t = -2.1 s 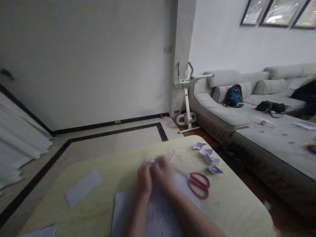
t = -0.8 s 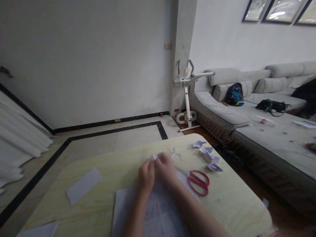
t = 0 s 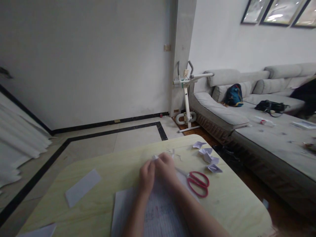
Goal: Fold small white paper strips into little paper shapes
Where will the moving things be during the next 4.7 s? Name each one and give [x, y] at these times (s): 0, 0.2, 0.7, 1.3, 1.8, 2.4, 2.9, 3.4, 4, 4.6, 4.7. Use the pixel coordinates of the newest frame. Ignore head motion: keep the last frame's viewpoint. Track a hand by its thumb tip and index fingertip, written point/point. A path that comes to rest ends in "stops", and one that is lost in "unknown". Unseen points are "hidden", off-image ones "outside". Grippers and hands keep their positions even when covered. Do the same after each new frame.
left hand: [154, 161]/[157, 165] [152, 160]/[155, 161] [150, 158]/[153, 159] [152, 159]/[154, 159] [157, 161]/[156, 160] [156, 161]/[156, 160] [153, 159]/[152, 156] [150, 159]/[150, 157] [152, 159]/[154, 160] stops
right hand: [158, 159]/[158, 162] [157, 158]/[157, 161] [158, 158]/[155, 159] [156, 158]/[155, 160] [158, 157]/[156, 159] [158, 156]/[157, 159] [156, 156]/[155, 158] [155, 159]/[154, 157] [157, 158]/[154, 160] stops

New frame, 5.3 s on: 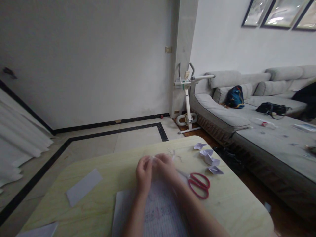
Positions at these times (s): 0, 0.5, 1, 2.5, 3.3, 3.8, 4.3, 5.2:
small folded white paper: [152, 159] [153, 159] [154, 160] [156, 160] [155, 160] [157, 163] stops
left hand: [152, 160]/[150, 157] [151, 159]/[154, 161] [152, 159]/[154, 162] [155, 161]/[157, 163] [155, 163]/[155, 171] [157, 164]/[157, 171] [156, 164]/[157, 170] [159, 164]/[159, 171]
right hand: [156, 160]/[154, 161] [156, 158]/[155, 163] [156, 160]/[155, 164] [158, 156]/[157, 160] [157, 159]/[157, 163] [159, 159]/[160, 163] [158, 160]/[158, 162] [160, 160]/[162, 162]

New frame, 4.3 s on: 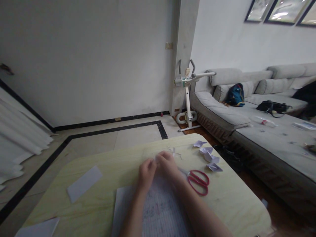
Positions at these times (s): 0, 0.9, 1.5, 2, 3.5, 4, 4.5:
left hand: [156, 162]/[156, 168] [158, 162]/[159, 169] [156, 161]/[156, 166] [158, 163]/[157, 170] [153, 158]/[153, 157] [152, 159]/[154, 162] [152, 159]/[154, 162]

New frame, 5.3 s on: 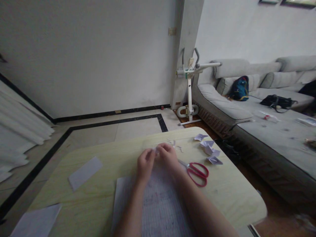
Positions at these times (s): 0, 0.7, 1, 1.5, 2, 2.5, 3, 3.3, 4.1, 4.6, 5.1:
left hand: [155, 151]/[156, 152] [154, 150]/[155, 155] [153, 150]/[155, 157] [152, 151]/[153, 154] [155, 150]/[156, 151] [156, 151]/[156, 151] [151, 149]/[151, 148] [151, 150]/[151, 149] [152, 150]/[153, 151] stops

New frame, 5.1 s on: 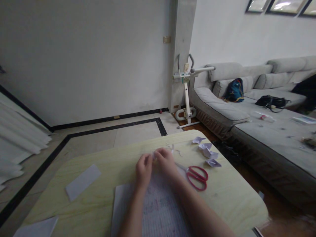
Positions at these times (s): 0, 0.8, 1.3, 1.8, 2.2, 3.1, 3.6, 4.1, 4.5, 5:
left hand: [152, 156]/[153, 157] [154, 156]/[155, 156] [150, 155]/[151, 155] [150, 154]/[151, 154] [150, 154]/[151, 154] [149, 154]/[150, 154] [148, 154]/[149, 153] [146, 153]/[146, 151] stops

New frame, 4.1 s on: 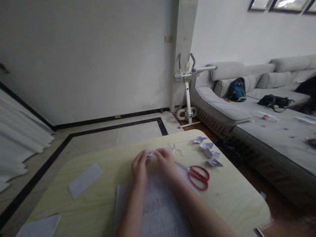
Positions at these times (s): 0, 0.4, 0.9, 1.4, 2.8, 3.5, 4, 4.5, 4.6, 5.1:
left hand: [147, 153]/[147, 151] [145, 152]/[146, 151] [146, 153]/[146, 151] [145, 152]/[145, 152] [151, 154]/[152, 154] [152, 155]/[152, 156] [151, 154]/[152, 158] stops

